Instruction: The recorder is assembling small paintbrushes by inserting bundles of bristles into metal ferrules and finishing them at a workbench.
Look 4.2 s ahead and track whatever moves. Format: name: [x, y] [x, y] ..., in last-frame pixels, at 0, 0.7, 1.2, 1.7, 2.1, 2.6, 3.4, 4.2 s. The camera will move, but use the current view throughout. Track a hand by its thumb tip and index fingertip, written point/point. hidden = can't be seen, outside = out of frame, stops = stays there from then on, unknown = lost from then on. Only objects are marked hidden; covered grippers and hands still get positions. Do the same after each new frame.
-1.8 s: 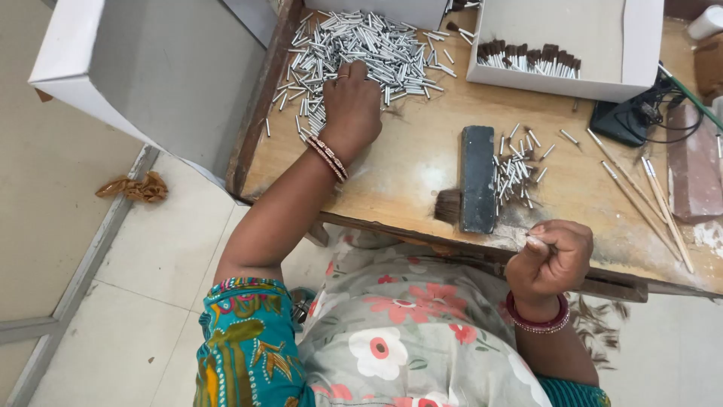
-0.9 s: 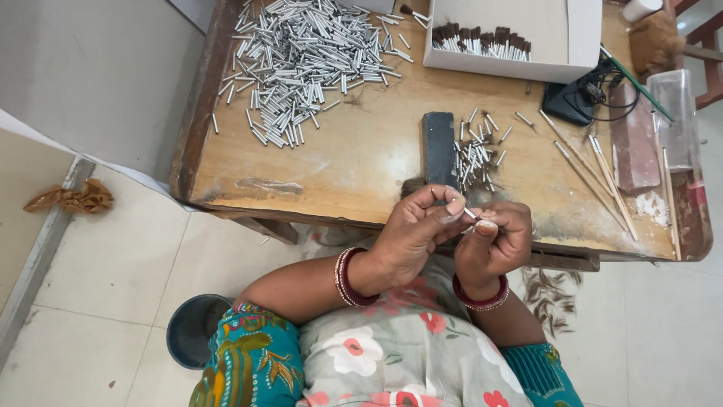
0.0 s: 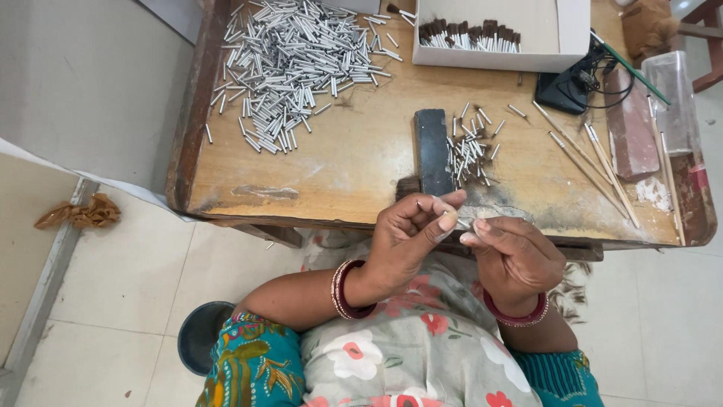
silver metal ferrule: [463, 224] [462, 228] [472, 180] hidden hidden hidden hidden hidden
tuft of brown bristles: hidden hidden hidden hidden hidden hidden [445, 228] [487, 222]
left hand: [446, 220]/[450, 216] [448, 230]/[456, 222] [415, 192]/[414, 170] [434, 221]/[426, 168] [378, 193]/[364, 164] [408, 215]/[401, 208] [441, 230]/[436, 234] [329, 111]/[327, 104]
right hand: [470, 227]/[484, 223] [464, 227]/[471, 226] [479, 190]/[480, 195] [438, 217]/[450, 201] [410, 218]/[415, 213] [419, 207]/[424, 206] [445, 242]/[452, 222] [496, 226]/[502, 221]

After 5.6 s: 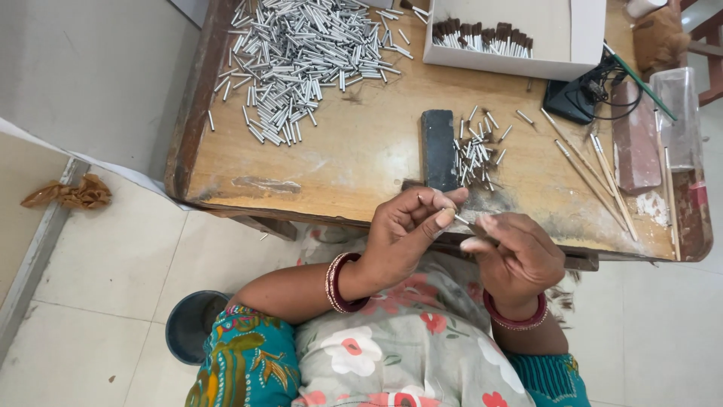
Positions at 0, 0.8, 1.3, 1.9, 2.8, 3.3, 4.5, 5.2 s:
tuft of brown bristles: hidden hidden hidden hidden [442, 219] [436, 216] [499, 217] [495, 215]
left hand: [444, 217]/[450, 210] [446, 226]/[454, 219] [416, 216]/[414, 183] [389, 193]/[377, 157] [429, 219]/[419, 209] [423, 215]/[421, 216] [359, 84]/[359, 75] [479, 194]/[487, 182]
right hand: [457, 243]/[485, 219] [468, 220]/[472, 222] [445, 219]/[459, 190] [420, 206]/[422, 202] [454, 221]/[465, 223] [467, 232]/[468, 224] [508, 222]/[513, 215] [505, 217]/[502, 213]

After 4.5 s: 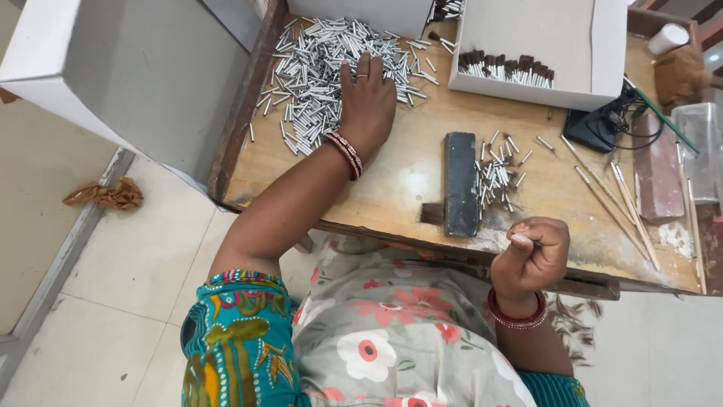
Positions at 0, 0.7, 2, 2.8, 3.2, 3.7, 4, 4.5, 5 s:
silver metal ferrule: hidden [503, 199] [479, 243] [506, 195] hidden hidden hidden hidden hidden
tuft of brown bristles: [512, 232] [508, 229] [489, 251] hidden hidden hidden hidden hidden hidden
tuft of brown bristles: hidden hidden hidden hidden hidden hidden hidden [457, 220] [460, 237]
left hand: [382, 99]/[383, 90] [494, 207]/[501, 196] [464, 238]/[471, 235] [427, 197]/[431, 180] [450, 236]/[447, 188] [399, 209]/[393, 176] [422, 229]/[418, 211] [427, 230]/[423, 201] [456, 238]/[450, 239]
right hand: [520, 236]/[525, 231] [517, 230]/[515, 228] [486, 247]/[501, 245] [511, 197]/[523, 199] [455, 234]/[468, 217] [427, 219]/[434, 216] [433, 217]/[437, 216] [462, 223]/[470, 222] [453, 251]/[464, 230]

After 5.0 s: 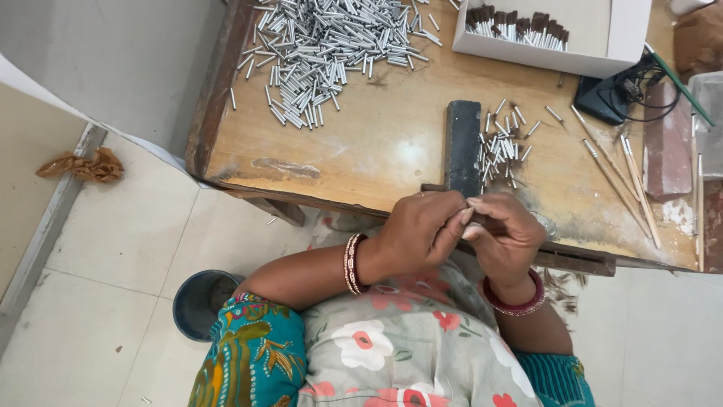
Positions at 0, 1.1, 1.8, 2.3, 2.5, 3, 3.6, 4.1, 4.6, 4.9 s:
silver metal ferrule: hidden hidden [493, 208] [487, 217] [489, 220] [486, 226] [483, 228] hidden hidden hidden
tuft of brown bristles: [470, 214] [519, 209] [503, 216] [500, 224] [499, 228] hidden hidden hidden hidden hidden
left hand: [467, 215]/[460, 216] [368, 79]/[371, 70] [474, 199]/[481, 198] [473, 214]/[478, 208] [471, 214]/[477, 210] [472, 221]/[478, 218] [470, 226]/[474, 225] [432, 208]/[433, 174] [390, 172]/[378, 141] [420, 198]/[422, 171]
right hand: [462, 228]/[473, 206] [524, 212]/[531, 210] [510, 226]/[511, 215] [483, 220]/[500, 219] [502, 221]/[512, 226] [489, 220]/[496, 222] [483, 221]/[491, 226] [468, 210]/[479, 190] [433, 204]/[440, 200] [437, 192]/[443, 194]

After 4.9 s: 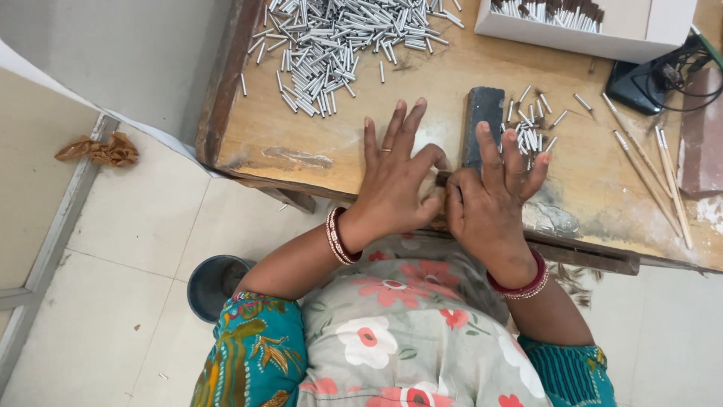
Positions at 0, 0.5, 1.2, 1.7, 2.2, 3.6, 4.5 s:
silver metal ferrule: hidden hidden hidden hidden [515, 165] [502, 226] hidden
tuft of brown bristles: hidden [478, 185] [488, 220] [531, 219] [525, 216] [514, 235] hidden
left hand: [435, 190]/[438, 163] [442, 194]/[438, 186] [485, 224]/[475, 225] [392, 72]/[389, 59] [494, 174]/[510, 164] [485, 219]/[491, 214] [446, 205]/[452, 159]
right hand: [453, 185]/[458, 187] [487, 187]/[493, 188] [485, 225]/[494, 218] [542, 220]/[544, 217] [535, 222]/[536, 214] [500, 236]/[530, 226] [504, 194]/[526, 174]

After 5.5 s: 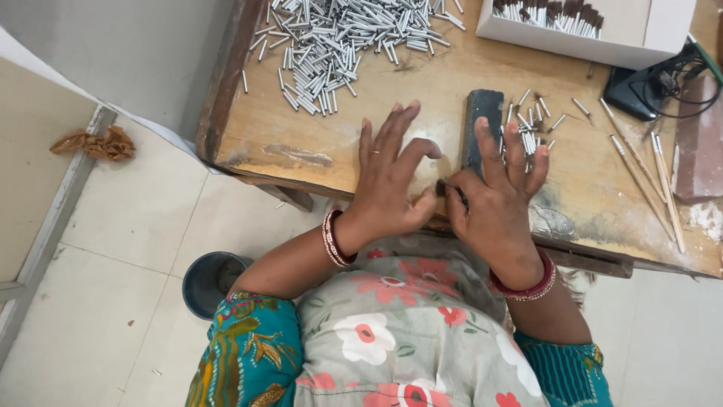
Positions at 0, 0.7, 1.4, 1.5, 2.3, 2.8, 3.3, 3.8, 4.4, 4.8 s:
silver metal ferrule: hidden hidden hidden hidden hidden hidden [509, 199] [507, 215] [505, 224] [507, 230]
tuft of brown bristles: hidden [488, 186] [492, 217] [480, 202] [504, 215] [548, 212] [520, 209] [515, 224] hidden hidden
left hand: [429, 189]/[433, 155] [444, 194]/[442, 172] [486, 221]/[480, 219] [465, 201]/[463, 202] [487, 202]/[472, 196] [393, 45]/[397, 38] [496, 191]/[501, 190] [488, 203]/[496, 202] [491, 218]/[498, 215] [493, 223]/[502, 218]
right hand: [451, 191]/[453, 184] [496, 189]/[501, 185] [493, 217]/[500, 218] [529, 213]/[521, 217] [519, 219]/[522, 213] [558, 218]/[563, 210] [529, 219]/[528, 210] [521, 228]/[536, 225] [501, 233]/[529, 227] [510, 226]/[521, 226]

